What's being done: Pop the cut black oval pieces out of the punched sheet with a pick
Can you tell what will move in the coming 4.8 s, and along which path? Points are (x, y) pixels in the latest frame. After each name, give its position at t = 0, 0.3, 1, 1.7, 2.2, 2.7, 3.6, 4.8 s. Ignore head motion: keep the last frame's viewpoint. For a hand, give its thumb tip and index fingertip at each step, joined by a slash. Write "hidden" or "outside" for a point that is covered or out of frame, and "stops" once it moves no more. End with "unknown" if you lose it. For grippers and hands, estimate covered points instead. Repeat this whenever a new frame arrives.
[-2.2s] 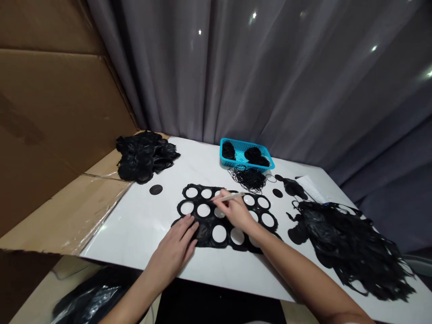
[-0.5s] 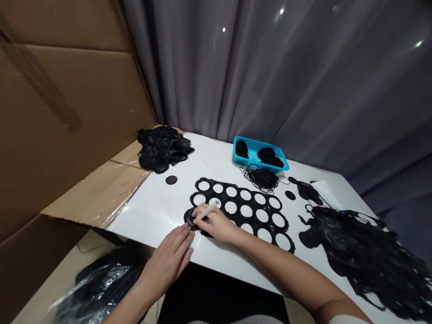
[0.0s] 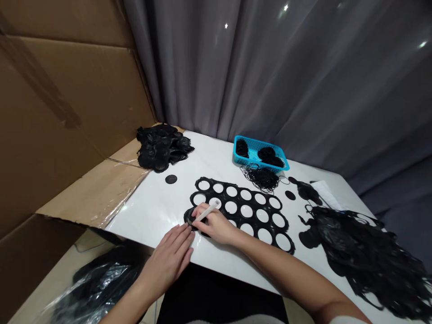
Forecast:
white pick tool: (205, 213) (207, 212) (246, 175) (423, 252) (300, 215) (300, 219) (295, 195) (279, 193)
black oval cutout: (191, 218) (191, 218) (225, 176) (356, 224) hidden hidden hidden hidden
left hand: (190, 248)/(198, 236) (190, 248)/(198, 236) (190, 244)/(197, 236) (252, 218)/(258, 215) (265, 227)/(276, 218) (264, 227)/(277, 218) (270, 219)/(276, 209) (256, 213)/(260, 199)
right hand: (194, 222)/(198, 225) (194, 221)/(200, 225) (230, 177)/(230, 183) (368, 223)/(365, 226) (285, 215)/(288, 218) (284, 216)/(284, 219) (281, 196)/(280, 199) (266, 193)/(266, 197)

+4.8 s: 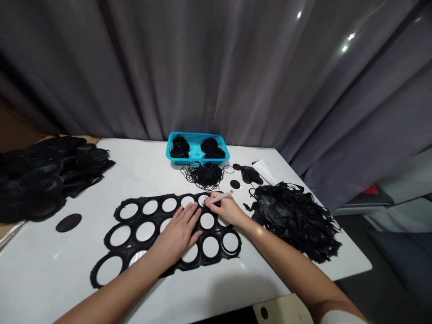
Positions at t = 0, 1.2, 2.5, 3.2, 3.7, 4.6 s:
white pick tool: (219, 198) (247, 173) (224, 174) (180, 206) (173, 207) (160, 208)
left hand: (201, 230)/(203, 211) (183, 237)/(187, 215) (181, 239)/(185, 216) (163, 242)/(168, 220) (164, 242)/(165, 219) (148, 247)/(147, 224)
right hand: (206, 203)/(208, 207) (235, 174)/(237, 178) (218, 172)/(217, 176) (168, 213)/(171, 217) (186, 190)/(184, 195) (146, 219)/(148, 222)

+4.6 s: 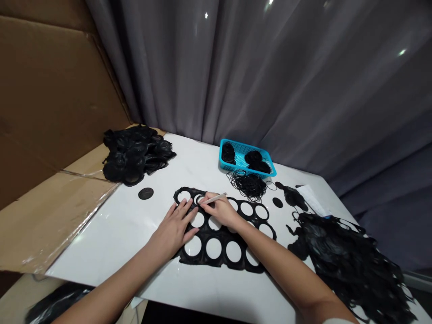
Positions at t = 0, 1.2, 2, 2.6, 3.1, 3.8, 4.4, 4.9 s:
white pick tool: (214, 198) (195, 194) (196, 196) (220, 164) (195, 211) (192, 217) (188, 240) (217, 193)
left hand: (196, 228)/(198, 208) (187, 227)/(186, 210) (186, 226)/(185, 210) (186, 225)/(185, 210) (180, 250)/(180, 232) (179, 249)/(180, 231) (179, 249)/(180, 231) (183, 248)/(183, 230)
right hand: (202, 204)/(203, 207) (185, 202)/(188, 204) (184, 202)/(184, 204) (214, 166)/(212, 169) (182, 222)/(185, 225) (180, 226)/(182, 230) (180, 231)/(177, 234) (207, 197)/(209, 201)

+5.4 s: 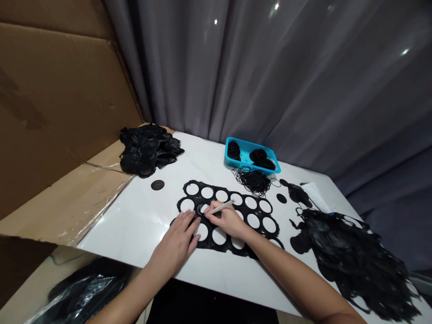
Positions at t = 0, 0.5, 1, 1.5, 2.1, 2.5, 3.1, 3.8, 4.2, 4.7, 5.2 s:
white pick tool: (219, 208) (226, 181) (241, 211) (239, 214) (260, 193) (276, 185) (257, 214) (256, 220) (265, 191) (275, 218) (266, 226)
left hand: (199, 234)/(201, 219) (198, 233)/(202, 220) (216, 238)/(220, 223) (220, 239)/(223, 223) (220, 237)/(223, 223) (219, 235)/(222, 223) (230, 238)/(238, 224) (230, 239)/(239, 224) (230, 239)/(237, 224) (244, 238)/(254, 225) (240, 239)/(253, 224)
right hand: (207, 214)/(209, 217) (224, 184)/(221, 186) (227, 215)/(228, 219) (227, 218)/(229, 223) (248, 189)/(249, 194) (260, 183)/(260, 188) (242, 218)/(246, 222) (241, 221)/(243, 225) (262, 193)/(258, 193) (260, 219)/(261, 223) (257, 225)/(257, 228)

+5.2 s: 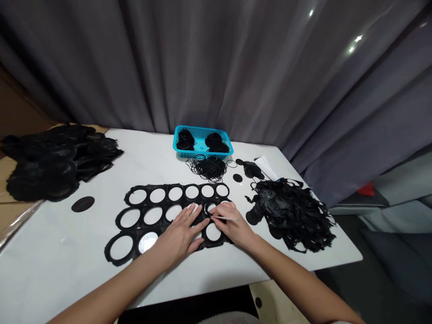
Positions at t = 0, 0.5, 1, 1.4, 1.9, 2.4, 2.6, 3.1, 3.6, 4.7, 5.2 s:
white pick tool: (221, 218) (253, 182) (245, 206) (237, 219) (274, 190) (260, 213) (262, 216) (257, 233) (255, 231) (267, 222) (289, 225)
small bunch of black rings and trimmings: hidden hidden (228, 205) (227, 205) (248, 192) (232, 221) (227, 222) (222, 235) (229, 230) (242, 224) (260, 222)
left hand: (200, 238)/(210, 219) (206, 232)/(212, 218) (217, 232)/(226, 217) (216, 232)/(227, 217) (217, 229)/(225, 215) (223, 219)/(221, 223) (219, 220)/(217, 219) (224, 234)/(212, 241) (230, 226)/(224, 233) (210, 178)/(203, 185) (201, 176)/(199, 167)
right hand: (212, 219)/(212, 222) (240, 184)/(243, 189) (229, 211)/(232, 214) (228, 214)/(227, 218) (252, 190)/(260, 197) (242, 219)/(247, 221) (240, 221)/(246, 225) (229, 238)/(237, 241) (234, 232)/(239, 237) (251, 220)/(252, 225) (264, 221)/(268, 227)

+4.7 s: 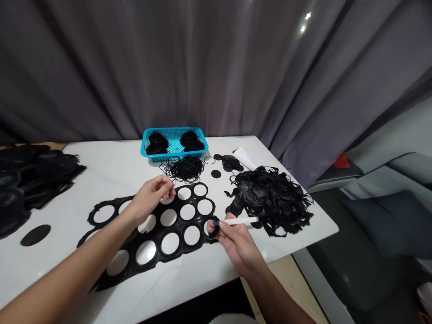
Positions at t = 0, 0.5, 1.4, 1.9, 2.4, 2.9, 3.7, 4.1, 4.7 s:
white pick tool: (239, 221) (260, 219) (231, 232) (225, 249) (246, 198) (219, 217) (211, 237) (210, 253) (201, 214)
small bunch of black rings and trimmings: (213, 227) (233, 220) hidden hidden hidden hidden hidden hidden hidden
left hand: (175, 185)/(171, 192) (173, 182)/(170, 173) (208, 260)/(210, 240) (206, 256)/(210, 240) (201, 268)/(208, 248) (187, 282)/(196, 267) (189, 284)/(198, 269) (188, 283)/(198, 269) (178, 301)/(190, 280)
right hand: (221, 222)/(226, 226) (235, 219)/(242, 224) (215, 236)/(220, 241) (215, 242)/(212, 245) (230, 200)/(233, 205) (201, 229)/(205, 229) (196, 247)/(199, 251) (197, 255)/(194, 258) (187, 226)/(192, 229)

